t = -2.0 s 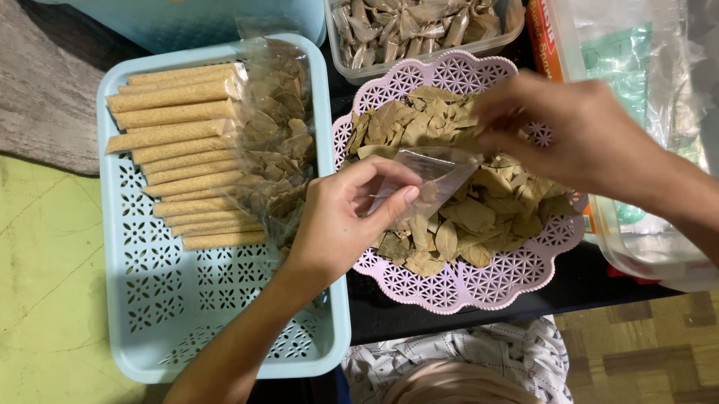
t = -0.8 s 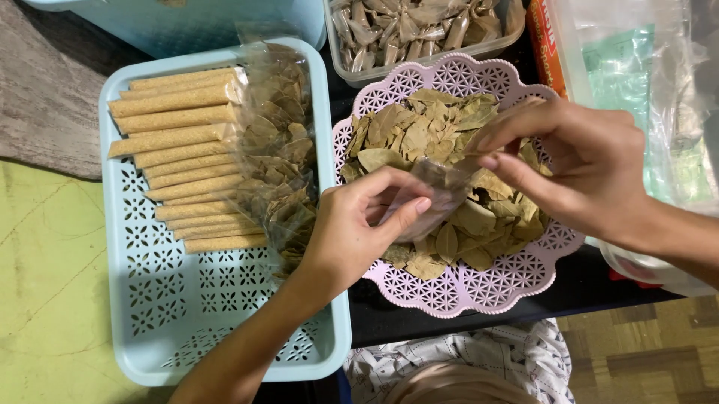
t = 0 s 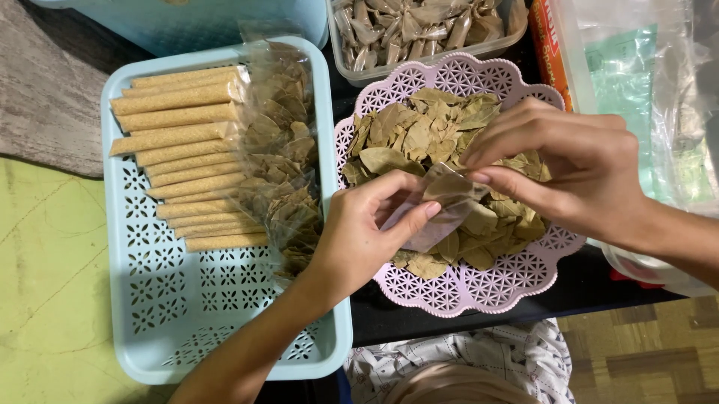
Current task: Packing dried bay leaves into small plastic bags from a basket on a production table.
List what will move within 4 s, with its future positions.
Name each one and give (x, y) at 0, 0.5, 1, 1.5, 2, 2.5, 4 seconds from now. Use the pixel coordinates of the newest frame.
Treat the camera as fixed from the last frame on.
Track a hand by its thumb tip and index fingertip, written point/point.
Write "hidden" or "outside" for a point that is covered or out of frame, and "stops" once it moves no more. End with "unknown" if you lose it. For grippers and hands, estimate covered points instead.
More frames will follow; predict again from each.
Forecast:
small clear plastic bag: (436, 208) (433, 203) (434, 202) (435, 202) (431, 210) (402, 171) (409, 186)
dried bay leaf: (455, 184) (462, 171) (457, 175) (453, 177) (438, 192) hidden hidden
left hand: (432, 217)/(431, 204) (428, 212)/(428, 189) (428, 217)/(427, 193) (431, 216)/(429, 188) (422, 212)/(426, 190) (394, 186)/(396, 166) (402, 189)/(401, 167)
right hand: (475, 180)/(476, 166) (492, 151)/(492, 137) (480, 158)/(479, 149) (477, 160)/(473, 146) (462, 179)/(442, 179) (459, 198)/(433, 142) (480, 130)/(477, 138)

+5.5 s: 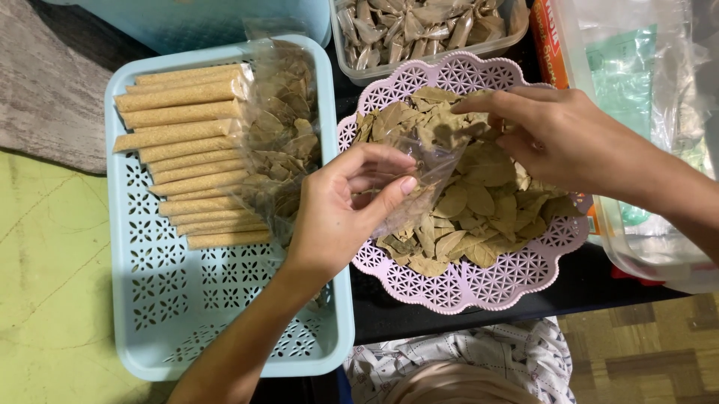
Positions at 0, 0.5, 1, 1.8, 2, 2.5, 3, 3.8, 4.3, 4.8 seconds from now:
small clear plastic bag: (418, 183) (430, 192) (435, 192) (438, 190) (438, 191) (442, 196) (435, 191) stops
dried bay leaf: (485, 132) (515, 88) (532, 80) (535, 111) (504, 135) (470, 168) hidden hidden hidden hidden
dried bay leaf: hidden hidden hidden hidden hidden hidden hidden (485, 141) (509, 118) (507, 136)
left hand: (411, 189)/(411, 167) (426, 206)/(427, 181) (432, 209)/(433, 184) (430, 205)/(432, 187) (431, 207)/(432, 181) (435, 208)/(434, 188) (430, 203)/(432, 180) (429, 202)/(428, 179) (428, 200)/(427, 177) (430, 206)/(429, 186)
right hand: (507, 135)/(458, 106) (510, 119)/(533, 38) (511, 124)/(582, 5) (536, 121)/(609, 55) (515, 140)/(562, 83) (503, 149)/(518, 130) (491, 128)/(466, 129) (491, 135)/(473, 125) (512, 117)/(508, 84) (517, 137)/(546, 98)

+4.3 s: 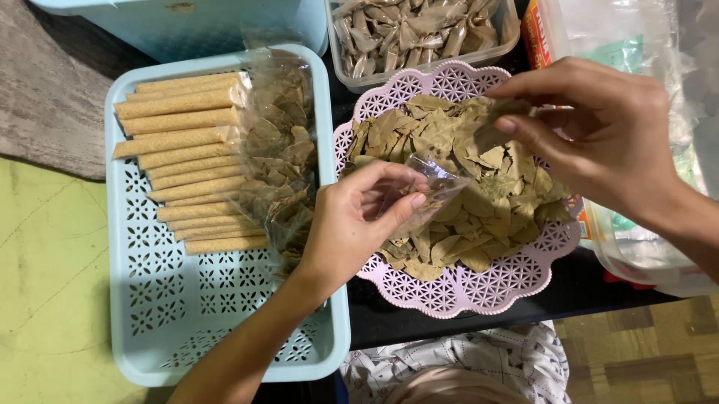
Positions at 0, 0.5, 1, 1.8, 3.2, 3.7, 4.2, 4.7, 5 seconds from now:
small clear plastic bag: (427, 191) (430, 195) (422, 200) (416, 206) (416, 206) (403, 181) (392, 178) (401, 185) (420, 201)
dried bay leaf: (498, 126) (495, 144) (447, 176) (422, 194) (418, 196) hidden hidden hidden hidden
dried bay leaf: hidden hidden hidden hidden hidden hidden hidden (472, 149) (489, 122)
left hand: (420, 205)/(419, 183) (422, 211)/(421, 191) (422, 214)/(421, 194) (421, 216)/(425, 181) (422, 211)/(422, 186) (399, 190)/(401, 167) (392, 182)/(389, 157) (398, 191)/(400, 170) (414, 206)/(418, 181)
right hand: (501, 125)/(496, 93) (505, 144)/(532, 107) (478, 174)/(474, 150) (458, 198)/(447, 184) (460, 200)/(450, 182) (484, 145)/(455, 134) (445, 206)/(423, 177) (477, 141)/(458, 107) (516, 107)/(533, 76)

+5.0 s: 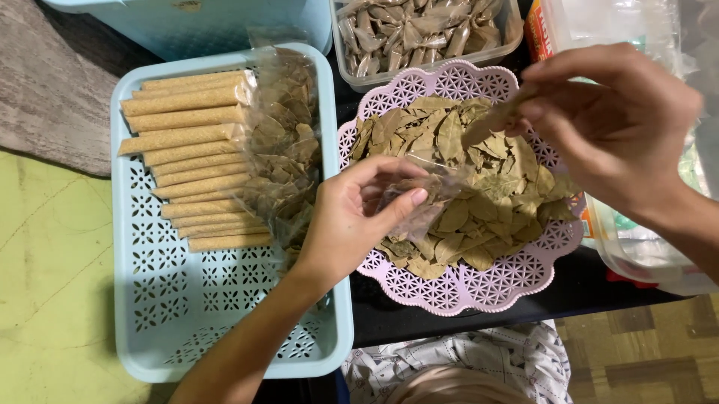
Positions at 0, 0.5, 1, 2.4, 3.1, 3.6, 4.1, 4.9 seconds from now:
small clear plastic bag: (425, 198) (430, 194) (430, 206) (426, 208) (415, 175) (419, 170) (415, 165) (416, 162)
dried bay leaf: (494, 119) (467, 151) (452, 170) hidden hidden hidden hidden hidden
left hand: (419, 202)/(423, 178) (423, 205)/(423, 178) (428, 208)/(429, 184) (424, 201)/(421, 166) (409, 186)/(408, 168) (406, 185)/(407, 170) (404, 182)/(403, 169) (404, 181)/(403, 164)
right hand: (521, 105)/(538, 74) (512, 143)/(513, 126) (486, 158)/(487, 150) (455, 209)/(439, 179) (467, 171)/(419, 138) (464, 180)/(445, 161) (448, 202)/(425, 165) (456, 192)/(434, 170)

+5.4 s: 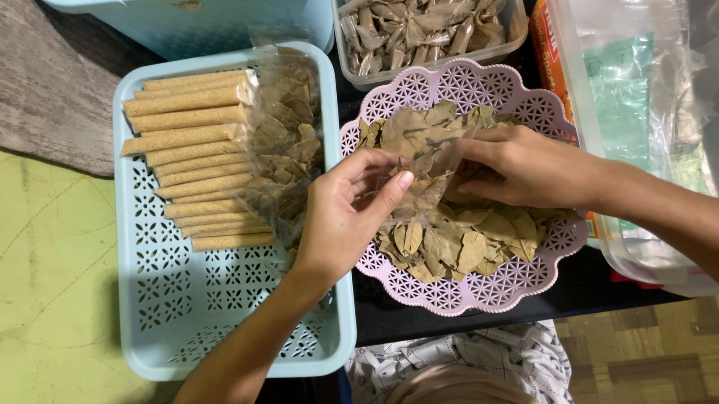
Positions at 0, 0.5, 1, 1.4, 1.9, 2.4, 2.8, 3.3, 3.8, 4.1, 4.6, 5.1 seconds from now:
small clear plastic bag: (421, 165) (427, 162) (424, 162) (423, 164) (425, 162) (427, 163) (439, 178) stops
dried bay leaf: hidden hidden hidden (474, 149) (477, 141) (496, 101) (542, 96) (489, 144) (476, 148) (478, 141) (460, 166) (452, 172)
left hand: (409, 182)/(407, 165) (410, 185)/(408, 167) (409, 184)/(408, 166) (409, 186)/(408, 168) (410, 185)/(408, 167) (413, 189)/(412, 168) (421, 197)/(420, 175) (427, 200)/(423, 173) (427, 201)/(425, 176) (425, 204)/(424, 177) stops
right hand: (459, 194)/(439, 170) (483, 147)/(457, 108) (496, 150)/(456, 111) (482, 152)/(468, 136) (494, 138)/(457, 109) (510, 107)/(504, 92) (556, 106)/(557, 89) (502, 146)/(501, 132) (493, 144)/(493, 136) (500, 141)/(507, 132) (481, 158)/(470, 140) (496, 163)/(464, 142)

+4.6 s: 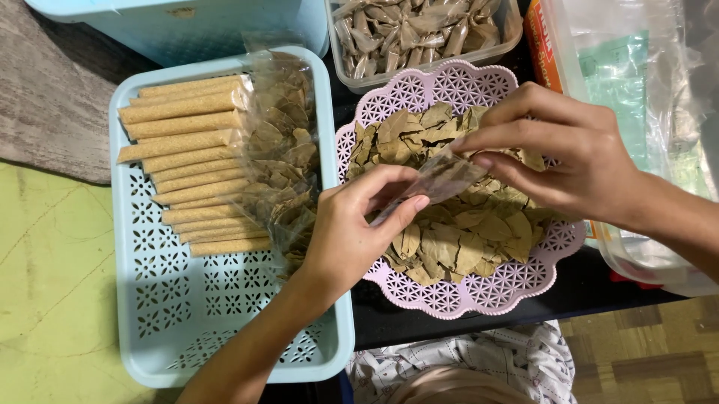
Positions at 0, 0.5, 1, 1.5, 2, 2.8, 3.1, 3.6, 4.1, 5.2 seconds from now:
small clear plastic bag: (436, 183) (433, 182) (410, 171) (410, 172) (434, 189) (440, 195) (438, 194) (438, 192) (431, 196) (418, 178)
dried bay leaf: hidden hidden hidden (467, 139) (539, 113) (466, 164) (460, 168) (458, 171) (446, 183) hidden
left hand: (420, 204)/(418, 176) (416, 204)/(417, 177) (396, 186)/(397, 164) (401, 189)/(399, 168) (422, 211)/(423, 182) (427, 215)/(429, 182) (422, 213)/(420, 181) (420, 208)/(426, 186) (417, 208)/(426, 182) (401, 191)/(404, 176)
right hand: (476, 160)/(465, 142) (490, 165)/(458, 144) (462, 173)/(453, 149) (477, 142)/(460, 131) (573, 94)/(587, 81) (485, 152)/(475, 138) (484, 160)/(481, 148) (481, 157)/(482, 142) (468, 197)/(470, 159) (486, 193)/(455, 158)

